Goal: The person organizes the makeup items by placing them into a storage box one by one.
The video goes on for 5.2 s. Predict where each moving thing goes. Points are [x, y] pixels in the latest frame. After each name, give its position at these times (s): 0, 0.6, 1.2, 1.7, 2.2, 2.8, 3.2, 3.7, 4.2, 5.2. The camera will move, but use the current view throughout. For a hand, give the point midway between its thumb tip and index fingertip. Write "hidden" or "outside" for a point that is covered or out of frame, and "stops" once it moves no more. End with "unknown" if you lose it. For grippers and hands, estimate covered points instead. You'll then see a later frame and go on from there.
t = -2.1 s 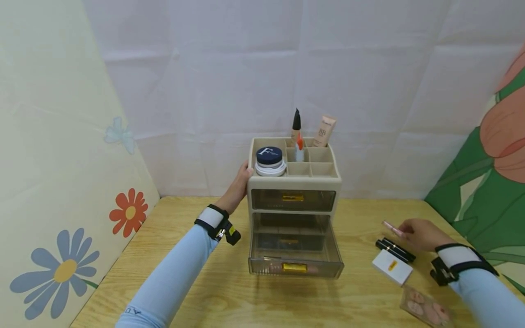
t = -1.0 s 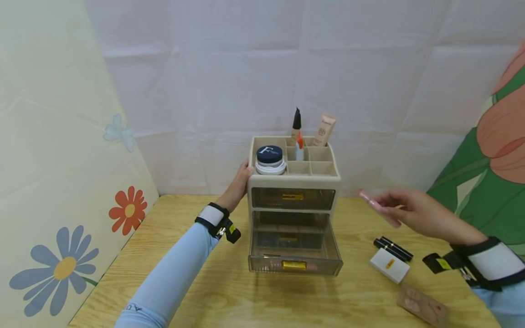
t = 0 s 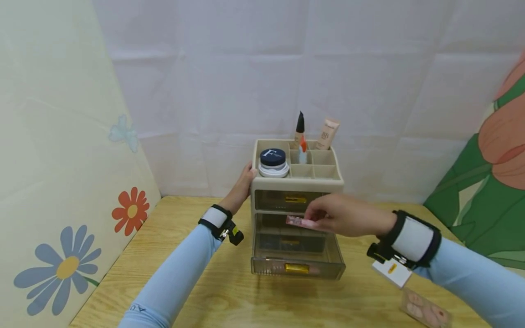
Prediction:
pink lip gloss tube: [308, 223] [291, 240] [293, 246] [293, 250] [294, 253] stops
right hand: [320, 226] [302, 241] [303, 248] [304, 250] [304, 253] [305, 251] [309, 237] [342, 226] [383, 226] unknown

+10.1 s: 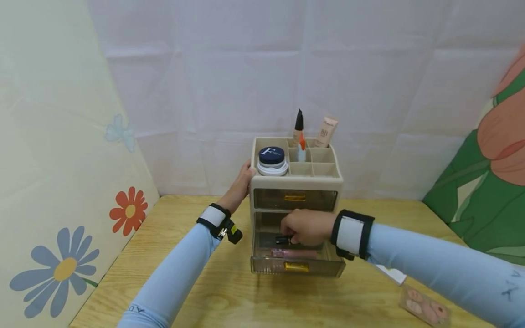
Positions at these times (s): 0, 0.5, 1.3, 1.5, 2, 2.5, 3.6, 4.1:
right hand: [301, 241] [302, 244] [303, 244] [303, 245] [301, 238] [311, 231] [370, 221] unknown

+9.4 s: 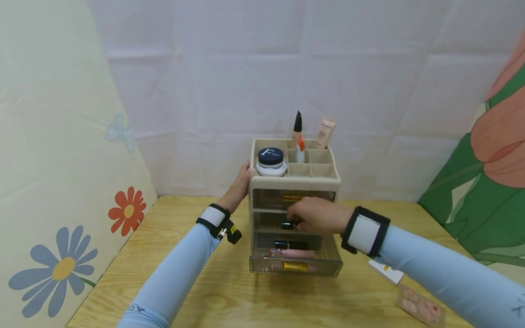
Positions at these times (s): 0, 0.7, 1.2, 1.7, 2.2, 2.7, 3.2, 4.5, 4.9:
black lipstick with gold band: [296, 226] [289, 233] [289, 236] stops
right hand: [305, 228] [299, 236] [300, 238] [300, 238] [300, 238] [298, 237] [303, 233] [307, 272] unknown

